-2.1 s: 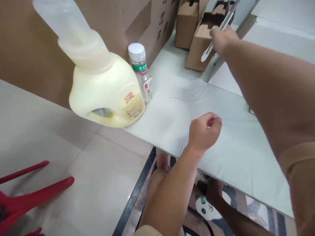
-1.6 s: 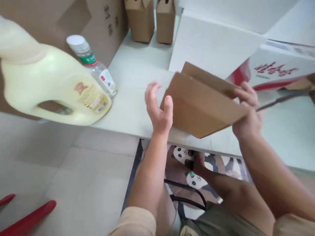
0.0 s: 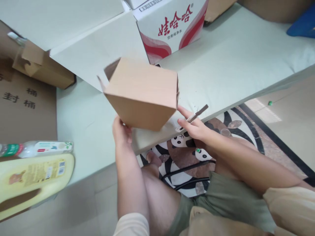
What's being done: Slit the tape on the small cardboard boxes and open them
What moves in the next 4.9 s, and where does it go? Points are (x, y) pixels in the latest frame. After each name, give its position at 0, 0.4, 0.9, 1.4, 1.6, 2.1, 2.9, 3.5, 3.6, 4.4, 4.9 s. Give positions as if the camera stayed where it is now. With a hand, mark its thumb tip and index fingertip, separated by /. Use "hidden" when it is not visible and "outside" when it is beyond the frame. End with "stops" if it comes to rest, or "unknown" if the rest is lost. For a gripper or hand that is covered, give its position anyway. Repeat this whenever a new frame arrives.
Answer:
white utility knife: (192, 118) (207, 123) (197, 121) (198, 96) (224, 95) (194, 139) (189, 139) (186, 146) (185, 151) (190, 148) (187, 142)
small brown cardboard box: (143, 94) (161, 93) (156, 97) (152, 100) (149, 100) (154, 99) (150, 100) (156, 99) (155, 99) (151, 101) (154, 101)
left hand: (122, 113)/(125, 113) (155, 121)/(159, 129) (151, 119)/(156, 109) (152, 119)/(157, 109) (153, 119)/(159, 109) (155, 119)/(159, 108) (158, 118)/(161, 109) (159, 120)/(161, 110) (158, 120)/(160, 110) (156, 121)/(158, 110) (159, 119)/(160, 109)
right hand: (176, 122)/(166, 107) (189, 122)/(178, 111) (179, 124)/(171, 116) (192, 101)/(195, 95) (205, 98)/(201, 89) (175, 128)/(172, 124) (177, 121)/(177, 129) (178, 130)/(180, 138) (178, 133)/(180, 141) (179, 131)/(175, 134) (177, 125)/(177, 130)

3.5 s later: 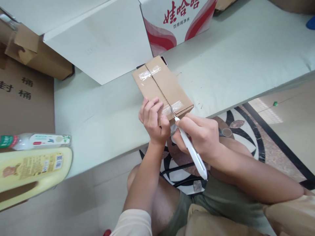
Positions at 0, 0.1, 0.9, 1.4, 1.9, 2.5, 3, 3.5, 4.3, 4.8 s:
white utility knife: (190, 146) (189, 150) (193, 147) (190, 140) (193, 146) (217, 134) (186, 108) (187, 111) (189, 117) (189, 117)
small brown cardboard box: (163, 90) (162, 91) (161, 91) (163, 91) (165, 88) (160, 90) (146, 92) (147, 97) (153, 94) (162, 110)
left hand: (162, 116)/(164, 105) (161, 117)/(163, 106) (159, 117)/(161, 105) (162, 115)/(164, 105) (160, 116)/(166, 105) (152, 115)/(156, 104) (108, 110)/(119, 110) (120, 113)/(117, 115) (125, 109)/(126, 112) (136, 115)/(131, 115)
right hand: (182, 128)/(184, 137) (182, 130)/(184, 140) (183, 129)/(179, 132) (182, 122)/(181, 128) (184, 127)/(185, 134) (196, 120)/(196, 119) (189, 109)/(182, 97) (172, 114)/(168, 105) (182, 100)/(186, 102) (206, 92)/(192, 98)

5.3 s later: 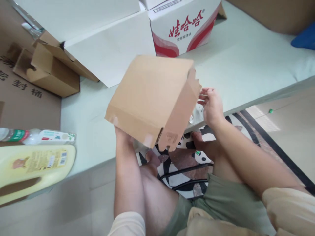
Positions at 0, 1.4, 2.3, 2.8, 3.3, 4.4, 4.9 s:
small brown cardboard box: (155, 102) (156, 96) (179, 120) (176, 127) (170, 122) hidden (237, 21)
right hand: (207, 89)/(201, 91) (206, 89)/(188, 90) (204, 98)/(196, 100) (196, 104)/(188, 109) unknown

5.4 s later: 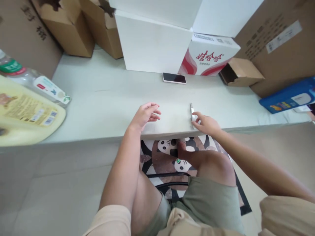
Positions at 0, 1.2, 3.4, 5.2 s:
white utility knife: (192, 114) (92, 17) hidden (256, 125)
small brown cardboard box: (104, 29) (101, 34) (176, 114) (189, 114)
left hand: (158, 106)/(159, 108) (122, 95)/(127, 99) (141, 103)/(150, 91) (187, 120)/(178, 124)
right hand: (193, 122)/(191, 115) (88, 21)/(93, 30) unknown

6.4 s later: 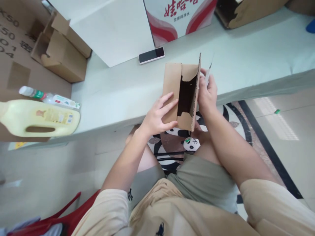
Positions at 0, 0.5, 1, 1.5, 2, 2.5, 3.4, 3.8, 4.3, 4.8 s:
white utility knife: (208, 76) (207, 75) (201, 81) (198, 83) (186, 89) (188, 81) (191, 86) (185, 95) (174, 102) (168, 104)
small brown cardboard box: (182, 94) (181, 93) (169, 91) (163, 91) (163, 90) (154, 91) (157, 81) (155, 79) (154, 79) (153, 77)
left hand: (177, 127)/(179, 101) (183, 113)/(182, 96) (167, 116)/(163, 95) (152, 108)/(147, 102) (150, 111)/(146, 100) (159, 116)/(162, 109) (167, 102)/(167, 99) stops
right hand: (202, 80)/(198, 70) (192, 84)/(197, 76) (189, 86)/(189, 89) (188, 87)/(182, 89) (179, 98)/(173, 90) (187, 83)/(186, 88) (176, 85)/(174, 86) (176, 97)/(171, 97) (168, 103)/(168, 105) (167, 103)/(168, 104)

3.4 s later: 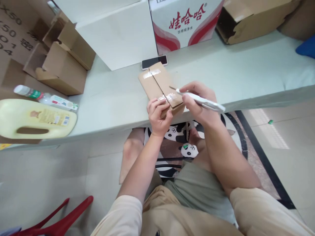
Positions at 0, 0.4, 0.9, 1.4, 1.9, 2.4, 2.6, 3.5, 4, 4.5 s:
white utility knife: (199, 100) (194, 109) (184, 117) (176, 117) (214, 100) (186, 92) (185, 89) (199, 82) stops
small brown cardboard box: (160, 88) (159, 87) (158, 87) (157, 85) (160, 90) (142, 97) (142, 98) (148, 98) (156, 105) (152, 124)
left hand: (169, 110)/(169, 107) (170, 111)/(169, 106) (170, 111)/(169, 108) (170, 110)/(170, 107) (169, 114)/(162, 107) (128, 124)/(120, 118) (133, 126)/(129, 122) (134, 119)/(127, 119) (134, 129)/(131, 124) (131, 125)/(135, 125)
right hand: (180, 95)/(178, 96) (179, 106)/(175, 106) (172, 112)/(172, 114) (170, 112)/(171, 113) (210, 87)/(203, 86) (184, 99)/(182, 85) (178, 105)/(174, 96) (168, 110)/(172, 110) (184, 95)/(188, 101) (182, 93)/(187, 102)

